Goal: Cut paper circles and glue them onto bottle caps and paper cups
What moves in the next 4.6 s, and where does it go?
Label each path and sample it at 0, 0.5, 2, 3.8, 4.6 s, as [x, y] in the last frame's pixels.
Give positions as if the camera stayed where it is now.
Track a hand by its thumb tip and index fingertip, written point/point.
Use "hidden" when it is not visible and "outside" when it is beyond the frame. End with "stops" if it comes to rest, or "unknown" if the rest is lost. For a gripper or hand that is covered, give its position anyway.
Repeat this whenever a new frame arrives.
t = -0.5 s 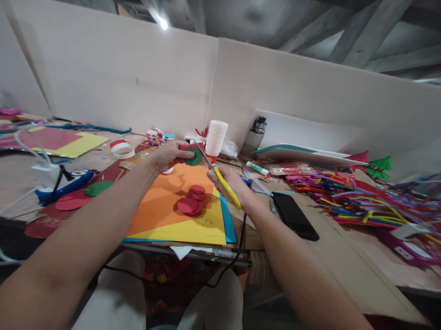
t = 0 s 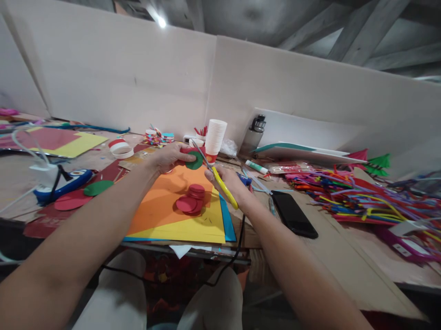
small green paper circle: [194, 160] [189, 159] [192, 153] [193, 148] [196, 149]
red paper piece: [192, 150] hidden [185, 148] [193, 139] [194, 139]
large red paper scrap: hidden [199, 181] [188, 284] hidden hidden
left hand: [197, 160]/[198, 156] [191, 159]/[191, 152] [195, 152]/[193, 151] [196, 145]/[192, 146] [199, 145]/[194, 145]
right hand: [204, 173]/[213, 181] [206, 176]/[214, 183] [200, 218]/[197, 218] unknown

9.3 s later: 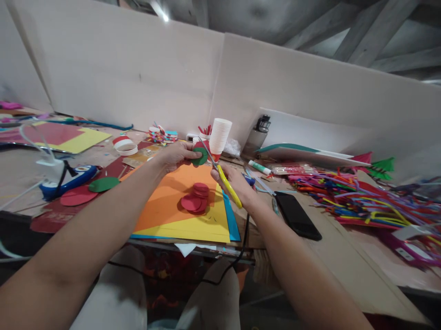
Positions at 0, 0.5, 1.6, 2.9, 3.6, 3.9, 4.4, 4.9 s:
yellow-handled scissors: [222, 174] [220, 176] [219, 179] [235, 156] [223, 170] stops
small green paper circle: [199, 156] [194, 158] [191, 162] [211, 158] [204, 148] stops
red paper piece: [201, 147] [198, 149] hidden [217, 153] hidden hidden hidden hidden
left hand: [204, 155]/[202, 158] [198, 159]/[198, 158] [195, 164]/[197, 163] [219, 155]/[213, 156] [209, 146]/[204, 145] stops
right hand: [210, 172]/[214, 177] [207, 175]/[213, 181] [210, 180]/[214, 182] [222, 154]/[228, 150] [211, 166]/[213, 170] [211, 165]/[212, 169] [211, 166]/[215, 171] [213, 165]/[217, 172]

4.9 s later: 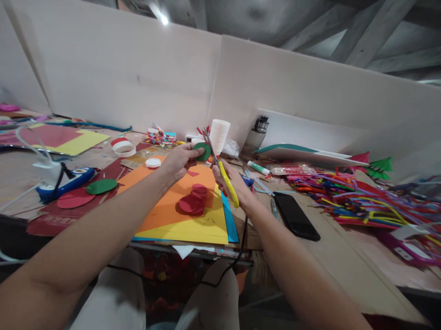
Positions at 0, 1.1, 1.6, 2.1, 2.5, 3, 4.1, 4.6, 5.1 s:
yellow-handled scissors: [222, 171] [222, 172] [221, 177] [220, 178] [218, 184] [216, 186] [217, 192] stops
small green paper circle: [201, 151] [198, 152] [193, 156] [190, 157] [186, 151] [187, 151] [187, 147] [185, 144] [182, 140]
small red paper scrap: [193, 173] [193, 173] [193, 173] [193, 173] [193, 173] [193, 173] [193, 173] [191, 171] [202, 155]
left hand: [208, 148]/[203, 148] [204, 152]/[200, 153] [196, 157]/[196, 156] [195, 158]/[192, 156] [193, 147]/[186, 148] [194, 148]/[188, 150] [194, 144]/[188, 146] [191, 140]/[186, 142] [187, 136]/[182, 139]
right hand: [210, 166]/[215, 173] [210, 172]/[215, 178] [210, 178]/[212, 181] [208, 179]/[215, 186] [213, 183]/[216, 180] [216, 186]/[219, 186] [210, 169]/[208, 171] [196, 176]/[194, 173] [200, 167]/[199, 167]

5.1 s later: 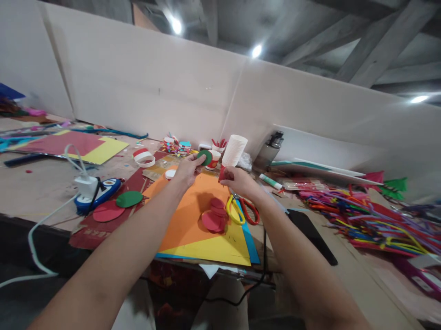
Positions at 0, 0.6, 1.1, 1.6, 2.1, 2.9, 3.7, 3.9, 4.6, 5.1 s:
small green paper circle: [204, 158] [224, 172] [229, 176] [228, 175] [228, 176] [213, 171] [215, 176] [219, 188] hidden hidden
orange paper circle: hidden hidden hidden hidden hidden hidden [225, 182] [225, 186] [213, 171] [211, 170]
small red paper scrap: [224, 174] hidden hidden outside stops
left hand: [209, 155]/[203, 156] [228, 171]/[222, 171] [231, 173]/[226, 175] [231, 174]/[223, 177] [230, 173]/[224, 176] [214, 168]/[214, 172] [221, 177]/[221, 177] [230, 178]/[230, 180] [213, 169]/[215, 169] [211, 167]/[214, 165]
right hand: [220, 185]/[219, 184] [228, 175]/[227, 176] [231, 176]/[232, 179] [232, 177]/[232, 172] [232, 179]/[232, 171] [220, 214]/[216, 204] [233, 182]/[224, 182] [233, 183]/[229, 178] [225, 221]/[219, 210] [211, 212]/[205, 205]

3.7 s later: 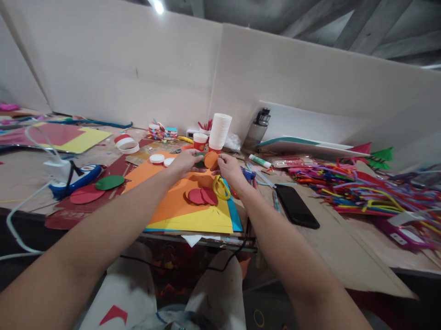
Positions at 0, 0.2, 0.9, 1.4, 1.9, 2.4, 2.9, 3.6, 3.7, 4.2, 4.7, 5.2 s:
small green paper circle: [199, 155] [203, 166] hidden hidden hidden hidden hidden hidden hidden hidden hidden hidden
pile of red paper circles: [202, 195] [202, 195] [201, 195] [197, 191] [196, 196] [197, 197] [213, 159] [205, 161] [209, 162] [211, 163] [209, 170] [208, 167]
orange paper circle: [211, 160] [210, 164] [197, 150] [195, 149] [196, 149] [196, 150] hidden hidden hidden hidden hidden hidden
left hand: [206, 155]/[205, 155] [214, 154]/[214, 157] [197, 147]/[199, 147] [195, 146]/[198, 144] [196, 147]/[199, 146] [196, 146]/[198, 146] [212, 160]/[217, 157] [204, 143]/[209, 156] [212, 148]/[212, 157] [219, 167]/[218, 164] [214, 169]/[215, 167] [212, 168]/[214, 165]
right hand: [219, 160]/[210, 160] [219, 160]/[214, 157] [211, 196]/[205, 188] [195, 189]/[190, 183] [192, 192]/[195, 184] [195, 192]/[193, 186] [219, 155]/[216, 143] [202, 166]/[200, 147] [204, 167]/[202, 149] [213, 175]/[205, 159] [214, 177]/[206, 160] [216, 177]/[203, 156]

